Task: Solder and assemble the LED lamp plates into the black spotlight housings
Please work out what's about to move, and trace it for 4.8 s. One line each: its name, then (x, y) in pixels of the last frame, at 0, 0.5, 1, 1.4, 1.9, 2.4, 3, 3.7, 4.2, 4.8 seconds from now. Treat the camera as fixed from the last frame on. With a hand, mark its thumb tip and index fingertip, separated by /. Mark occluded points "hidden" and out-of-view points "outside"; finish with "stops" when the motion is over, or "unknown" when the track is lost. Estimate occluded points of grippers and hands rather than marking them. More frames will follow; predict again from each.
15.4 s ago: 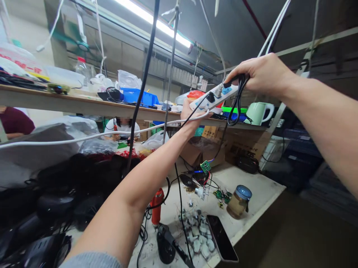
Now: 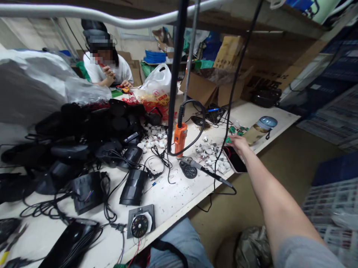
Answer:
gray and black soldering iron: (215, 176) (215, 176) (215, 176) (202, 179) outside outside outside outside outside outside
green circuit board with red wires: (120, 266) (120, 266) (120, 266) outside (135, 264) hidden hidden hidden hidden hidden
right hand: (228, 130)/(228, 131) (269, 158)/(268, 152) (190, 168)/(200, 168) (195, 166)/(196, 163) (181, 265)/(172, 261) (166, 263)/(155, 263) outside/(151, 267) outside/(150, 267) outside outside

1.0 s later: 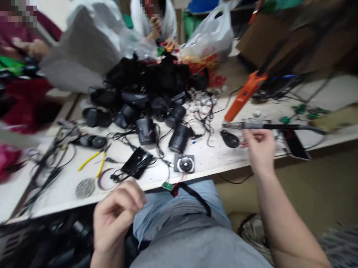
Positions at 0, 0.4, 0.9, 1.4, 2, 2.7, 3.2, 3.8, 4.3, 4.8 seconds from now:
gray and black soldering iron: (274, 127) (262, 139) (240, 210) (228, 206) (226, 209) (228, 210) (228, 211) (232, 212) (243, 204) (291, 178)
green circuit board with red wires: (168, 187) (163, 187) (176, 187) hidden hidden hidden hidden hidden hidden hidden
left hand: (133, 212)/(133, 220) (168, 184)/(165, 188) (183, 178)/(181, 179) (183, 177)/(181, 180) (183, 179)/(181, 184) (182, 179)/(181, 186) (180, 180)/(182, 186) (180, 182)/(182, 187) (171, 175)/(165, 172) (171, 184)/(178, 182)
right hand: (241, 130)/(250, 135) (249, 129)/(246, 129) (221, 195)/(215, 190) (209, 190)/(202, 186) (206, 192)/(198, 188) (204, 192)/(197, 187) (203, 192)/(195, 188) (204, 193)/(196, 189) (222, 191)/(220, 181) (266, 154)/(265, 147)

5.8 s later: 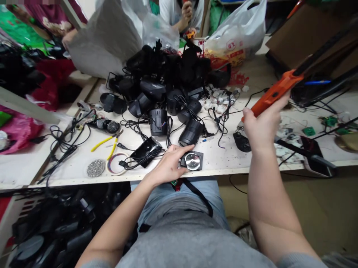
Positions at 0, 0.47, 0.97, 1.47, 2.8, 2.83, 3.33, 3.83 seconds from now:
gray and black soldering iron: (292, 147) (292, 147) (292, 147) hidden (242, 125) stops
orange electric screwdriver: (272, 95) (248, 98) (244, 97) (242, 102) (238, 146) (238, 146) (233, 144) (226, 145)
soldering iron stand with coil: (242, 140) (242, 140) (235, 136) hidden (235, 128) stops
left hand: (185, 168)/(194, 145) (191, 169)/(197, 149) (247, 160)/(234, 142) unknown
right hand: (245, 108)/(283, 84) (225, 110)/(242, 103) (224, 109)/(237, 103) (220, 116)/(234, 103) (296, 161)/(216, 128) (296, 161)/(216, 128) (294, 165)/(215, 129) (205, 150)/(203, 140)

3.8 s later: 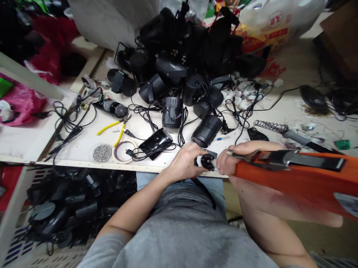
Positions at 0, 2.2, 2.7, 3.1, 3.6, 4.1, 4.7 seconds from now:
orange electric screwdriver: (294, 173) hidden hidden hidden (347, 152) (334, 147) (332, 156)
round black LED plate: (208, 162) (111, 161) (116, 154) (127, 149) stops
left hand: (207, 167)/(209, 156) (119, 164)/(108, 155) (122, 158)/(113, 147) (119, 154)/(107, 145) (228, 158)/(228, 154) (219, 166)/(213, 153) (213, 166)/(204, 157)

